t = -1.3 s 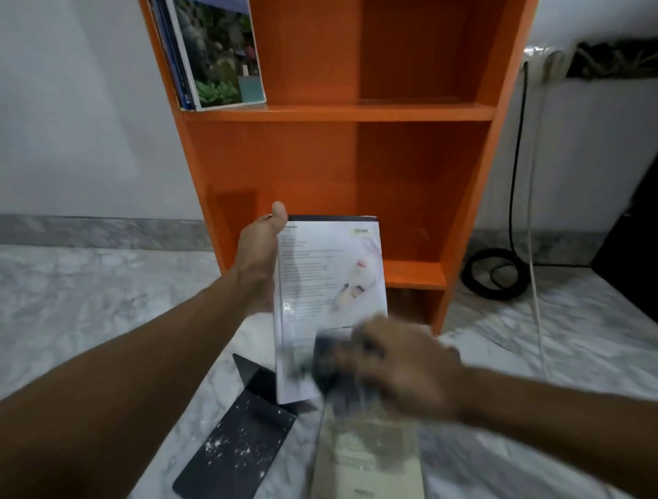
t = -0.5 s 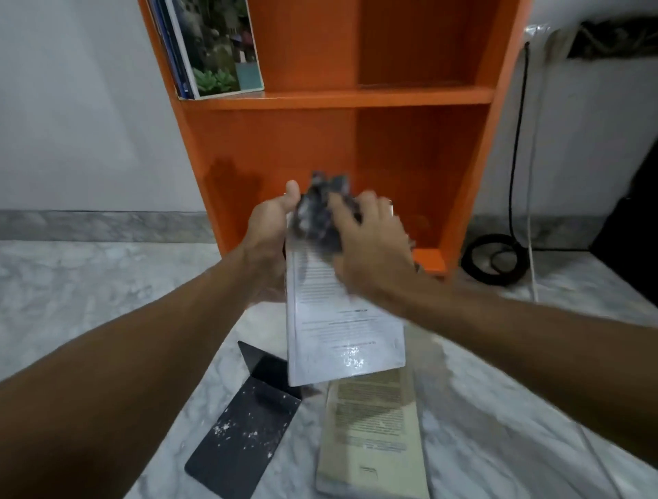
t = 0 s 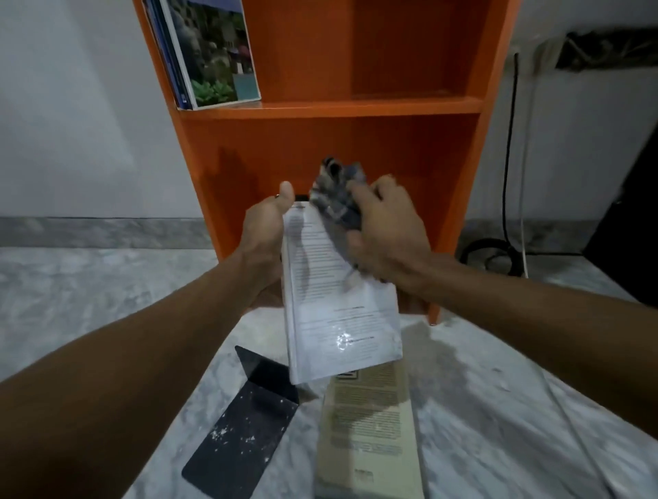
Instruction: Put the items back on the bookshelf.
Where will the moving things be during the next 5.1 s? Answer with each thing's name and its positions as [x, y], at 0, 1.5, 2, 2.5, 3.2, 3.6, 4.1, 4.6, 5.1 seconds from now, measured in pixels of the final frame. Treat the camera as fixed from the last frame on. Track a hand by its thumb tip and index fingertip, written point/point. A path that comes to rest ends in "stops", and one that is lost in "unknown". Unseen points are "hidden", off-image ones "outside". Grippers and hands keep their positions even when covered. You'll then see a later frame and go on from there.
white book titled Allah Mengajariku: [339, 288] [373, 274] [339, 267] [335, 257] [347, 260] [324, 262] [313, 273] [293, 243] [318, 256]
grey plaid cloth: [339, 196] [478, 164] [419, 182] [374, 210] [338, 160] [324, 279] [350, 259] [394, 392] [372, 415]
left hand: [294, 182]/[310, 210] [329, 179]/[349, 218] [292, 179]/[306, 209] [286, 172]/[305, 197] [309, 174]/[318, 195] [274, 184]/[284, 203] [248, 188]/[261, 213] [206, 186]/[231, 211] [235, 198]/[256, 219]
right hand: [336, 230]/[343, 178] [448, 143]/[446, 144] [420, 212]/[412, 172] [387, 254]/[370, 199] [336, 180]/[337, 129] [345, 292]/[315, 258] [365, 262]/[347, 256] [400, 380]/[364, 370] [350, 383]/[349, 347]

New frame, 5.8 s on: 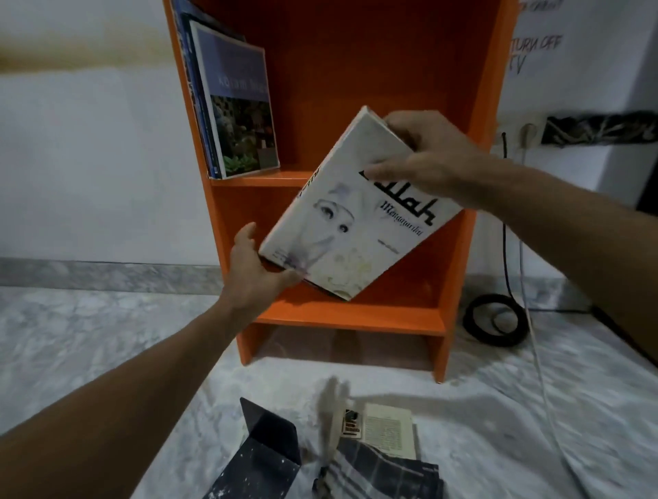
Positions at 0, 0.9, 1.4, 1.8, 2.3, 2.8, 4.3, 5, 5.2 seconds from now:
white book titled Allah Mengajariku: [362, 208] [273, 77] [277, 76] [267, 87] [247, 92] [249, 91] [251, 141] stops
grey plaid cloth: [380, 473] [380, 473] [380, 473] [380, 473] [380, 473] [380, 473] [380, 473] [398, 461] [396, 455]
cream book titled Kompilasi Hukum Telematika: [375, 434] [375, 434] [375, 434] [375, 434] [375, 434] [375, 434] [375, 434] [369, 481] [367, 476]
left hand: [307, 268]/[266, 225] [288, 182]/[281, 172] [263, 150]/[254, 157] [255, 150]/[243, 153] [242, 151]/[223, 159] [237, 139]/[221, 146] [349, 305]/[344, 299] [334, 428]/[330, 433] [344, 432]/[331, 433]
right hand: [367, 167]/[369, 148] [324, 138]/[338, 128] [305, 122]/[312, 104] [281, 123]/[281, 106] [266, 125]/[265, 115] [272, 141]/[274, 122] [388, 333]/[392, 332] [383, 462]/[401, 442] [383, 451]/[404, 436]

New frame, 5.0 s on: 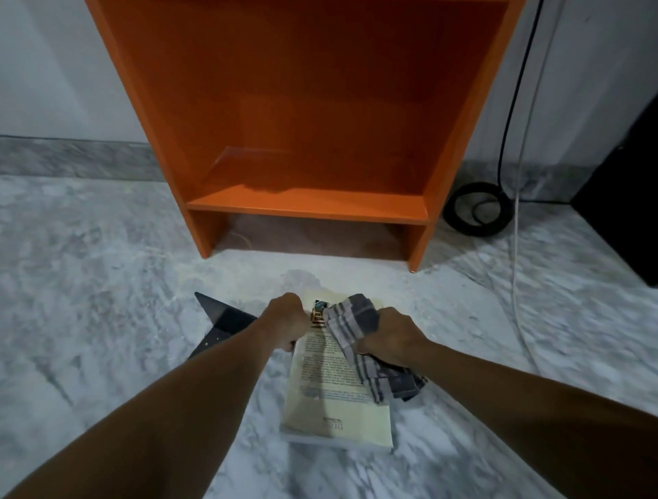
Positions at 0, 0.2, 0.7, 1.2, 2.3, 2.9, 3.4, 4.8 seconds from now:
grey plaid cloth: [368, 348] [366, 342] [377, 337] [420, 222] [330, 355] [373, 225] [416, 260] [353, 228]
cream book titled Kompilasi Hukum Telematika: [337, 376] [337, 374] [339, 365] [348, 307] [322, 247] [299, 245] [278, 228] [336, 185]
left hand: [303, 318]/[298, 323] [313, 322]/[300, 322] [328, 282]/[330, 312] [324, 226]/[335, 246] [273, 158]/[302, 168] [232, 147]/[269, 182] [180, 122]/[234, 152] [312, 116]/[304, 138]
right hand: [352, 348]/[372, 329] [353, 338]/[375, 323] [362, 330]/[376, 322] [402, 202]/[414, 188] [352, 365]/[320, 338] [387, 237]/[372, 209] [427, 269]/[399, 226] [335, 269]/[343, 237]

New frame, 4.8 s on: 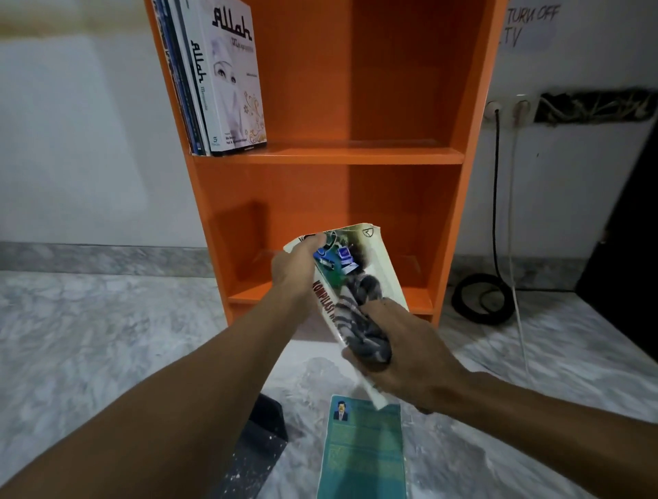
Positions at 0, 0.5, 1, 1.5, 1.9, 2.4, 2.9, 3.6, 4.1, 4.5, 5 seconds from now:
grey plaid cloth: [362, 321] [334, 351] [331, 265] [325, 257] outside [367, 485] [367, 485] hidden hidden hidden hidden
cream book titled Kompilasi Hukum Telematika: [347, 293] [341, 322] [348, 335] [337, 344] [327, 337] [325, 348] [332, 312] [312, 163] [291, 121] [263, 129] [236, 137]
left hand: [331, 241]/[325, 255] [316, 239]/[319, 254] [318, 241]/[339, 265] [297, 246]/[326, 267] [287, 247]/[308, 267] [294, 261]/[316, 275] [291, 216]/[312, 243] [251, 146]/[251, 148] [251, 94]/[250, 104] [257, 98]/[245, 92] [246, 104]/[230, 94]
right hand: [349, 352]/[355, 327] [344, 382]/[316, 343] [342, 302]/[323, 255] [326, 284]/[322, 246] [368, 484]/[329, 477] [379, 426]/[371, 418] [343, 281]/[344, 294] [293, 120]/[296, 109] [289, 58]/[284, 60] [295, 73]/[289, 68] [268, 108]/[276, 96]

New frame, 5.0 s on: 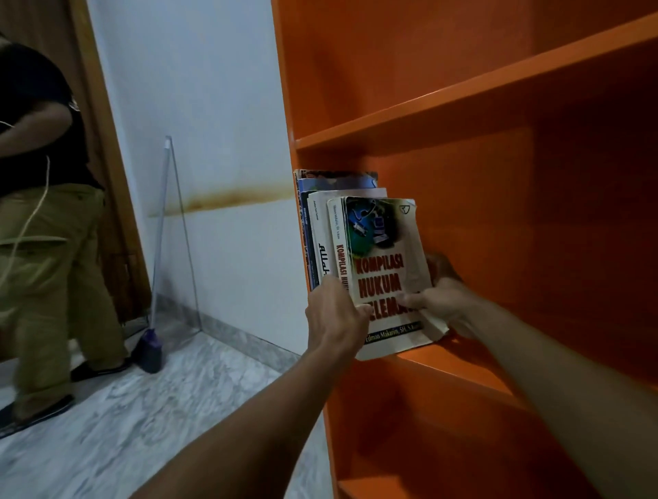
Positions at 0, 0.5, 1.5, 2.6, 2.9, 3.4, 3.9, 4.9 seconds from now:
cream book titled Kompilasi Hukum Telematika: [386, 276] [379, 267] outside stops
left hand: [369, 298]/[353, 289] [362, 298]/[330, 278] [353, 356]/[341, 336] outside outside outside outside outside
right hand: [395, 299]/[406, 287] [393, 289]/[392, 288] [402, 334]/[394, 328] outside outside outside outside outside

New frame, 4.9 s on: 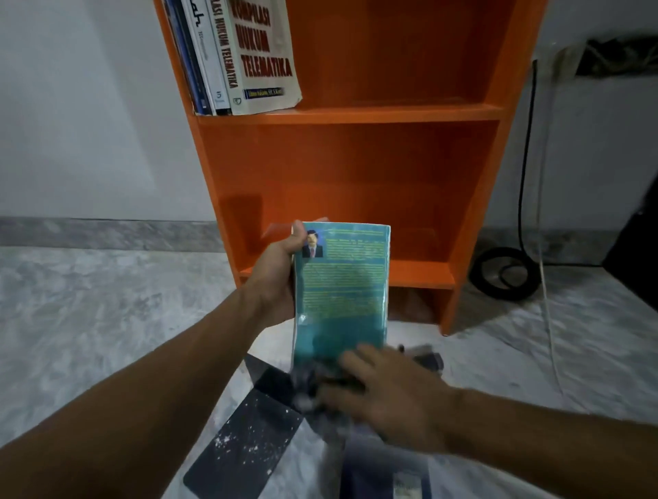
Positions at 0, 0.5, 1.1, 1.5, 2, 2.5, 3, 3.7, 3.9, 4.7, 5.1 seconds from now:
grey plaid cloth: [329, 396] [335, 397] [402, 421] [379, 342] [357, 240] [398, 260] [356, 373] [335, 214] [326, 342] [386, 457] [386, 457]
teal book titled Arbitrase Online: [341, 298] [348, 293] [290, 275] [291, 262] [332, 246] [352, 285] [327, 287] [338, 297] [348, 275] [346, 310] [348, 285]
left hand: [304, 220]/[337, 232] [308, 210]/[340, 232] [208, 203]/[243, 225] [212, 209]/[251, 222] [294, 168]/[346, 205] [301, 177]/[340, 208] [275, 184]/[311, 211] [306, 207]/[327, 230] [305, 194]/[327, 222] [309, 241]/[326, 259] [307, 204]/[321, 227]
right hand: [344, 406]/[320, 385] [352, 406]/[320, 386] [407, 394]/[380, 395] [386, 355]/[358, 349] [336, 266]/[339, 230] [393, 274]/[367, 242] [355, 391]/[333, 365] [359, 247]/[336, 199] [349, 364]/[318, 338] [405, 377]/[401, 390] [368, 289]/[365, 293]

